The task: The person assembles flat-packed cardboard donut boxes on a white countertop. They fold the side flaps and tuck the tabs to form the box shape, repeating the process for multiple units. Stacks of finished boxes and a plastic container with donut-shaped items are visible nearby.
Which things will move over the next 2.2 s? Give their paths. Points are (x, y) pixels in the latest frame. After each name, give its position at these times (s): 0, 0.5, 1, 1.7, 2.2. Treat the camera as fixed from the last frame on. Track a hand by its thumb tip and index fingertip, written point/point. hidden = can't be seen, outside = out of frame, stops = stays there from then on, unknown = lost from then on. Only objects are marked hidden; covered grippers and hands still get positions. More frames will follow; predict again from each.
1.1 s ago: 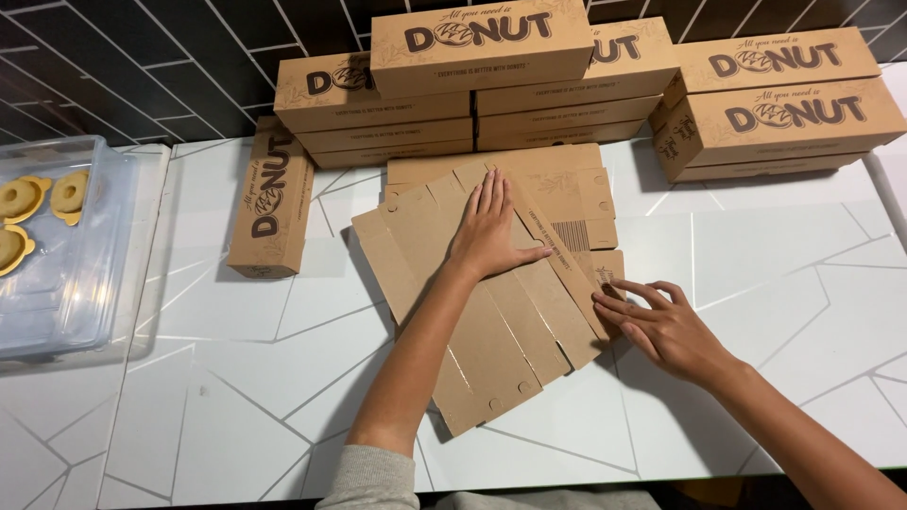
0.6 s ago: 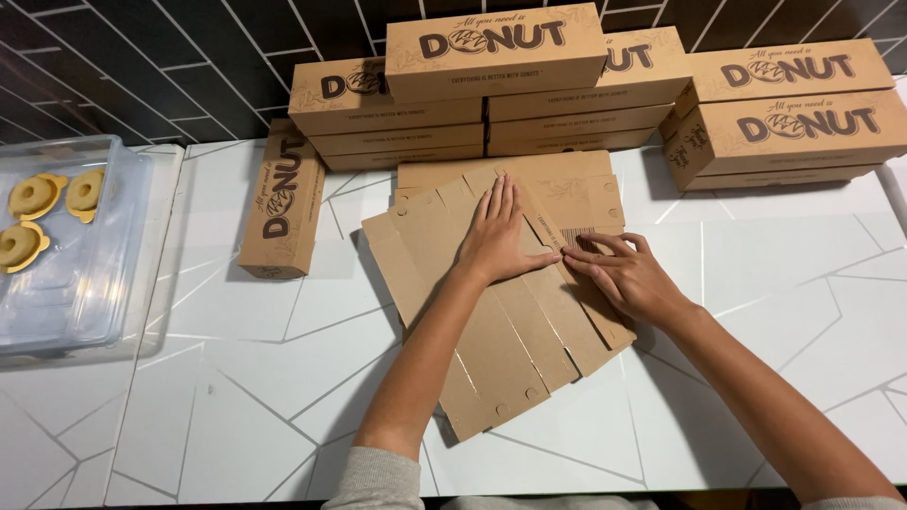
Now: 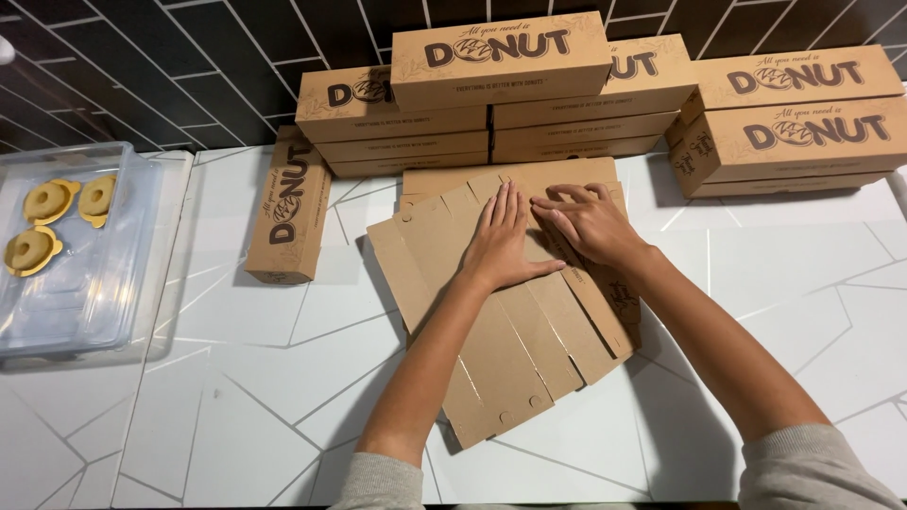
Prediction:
right hand: (549, 212)/(534, 212) (534, 202)/(527, 198) (609, 296)/(583, 282) (609, 296)/(586, 285) (539, 203)/(527, 200)

